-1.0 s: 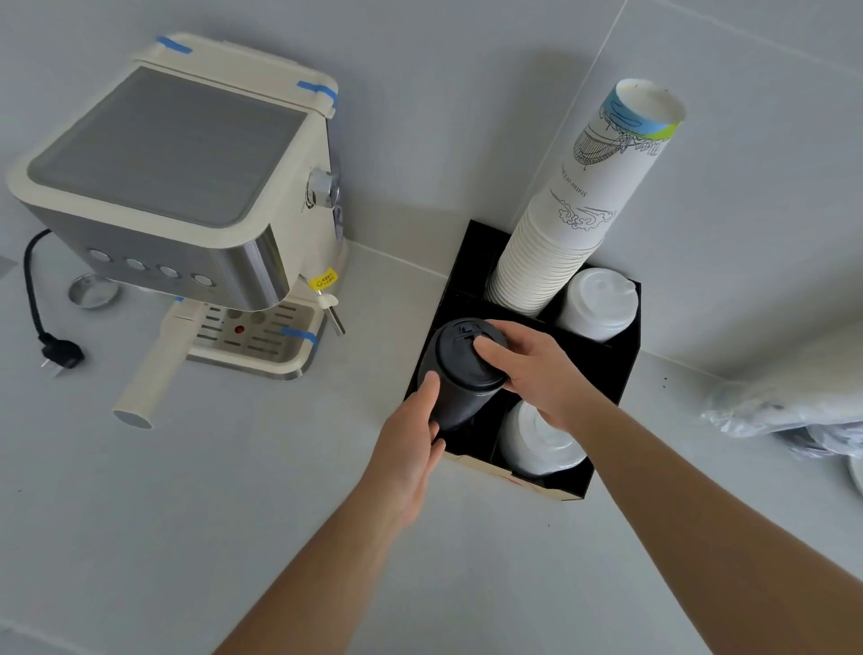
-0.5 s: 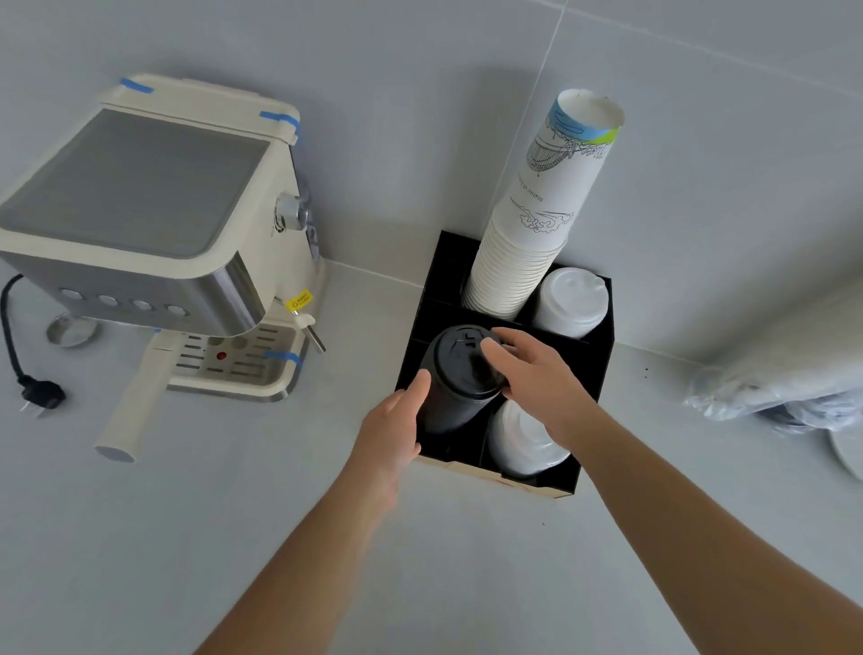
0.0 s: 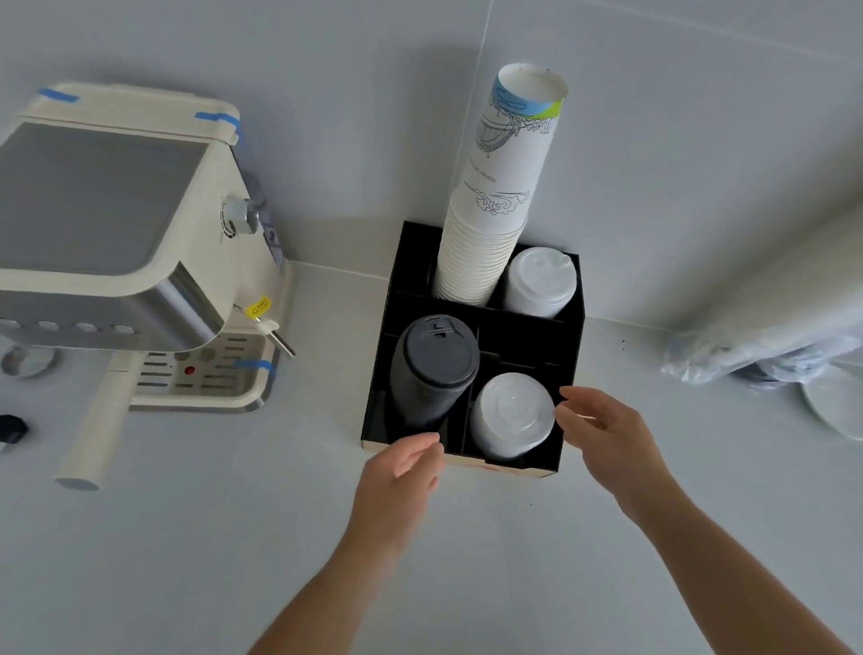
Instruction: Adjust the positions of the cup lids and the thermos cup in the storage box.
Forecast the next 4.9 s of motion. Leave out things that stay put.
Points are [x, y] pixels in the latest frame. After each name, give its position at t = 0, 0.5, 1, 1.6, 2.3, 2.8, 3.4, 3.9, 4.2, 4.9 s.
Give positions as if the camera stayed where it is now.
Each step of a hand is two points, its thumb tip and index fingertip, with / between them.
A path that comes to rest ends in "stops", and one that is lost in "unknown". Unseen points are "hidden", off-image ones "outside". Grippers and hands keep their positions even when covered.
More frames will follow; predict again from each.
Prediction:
left hand: [437, 449]/[443, 438] [504, 434]/[506, 450] [502, 427]/[494, 407] [509, 406]/[499, 397] [515, 419]/[499, 427] [421, 401]/[418, 407] [395, 348]/[392, 358] [390, 348]/[387, 352] stops
right hand: [558, 410]/[556, 392] [523, 425]/[530, 400] [539, 434]/[542, 411] [551, 413]/[554, 416] [567, 405]/[567, 381] [481, 353]/[486, 322] [428, 355]/[439, 339] [437, 354]/[439, 339] [443, 355]/[424, 348] [451, 353]/[442, 344]

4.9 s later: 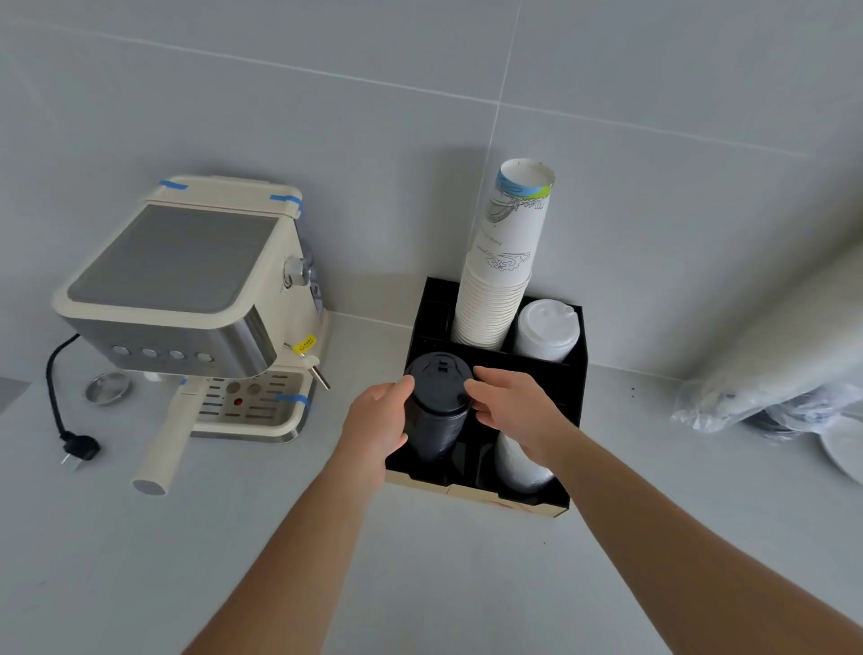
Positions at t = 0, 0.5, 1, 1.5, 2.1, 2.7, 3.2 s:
left hand: [408, 377]/[410, 385] [386, 392]/[402, 393] [486, 393]/[498, 391] [586, 334]/[560, 316] [561, 347]/[546, 321] [545, 342]/[544, 334] [548, 331]/[540, 330]
right hand: [464, 386]/[458, 380] [518, 366]/[509, 358] [617, 358]/[609, 355] [598, 341]/[594, 328] [565, 345]/[563, 308] [560, 348]/[566, 329] [558, 349]/[560, 317]

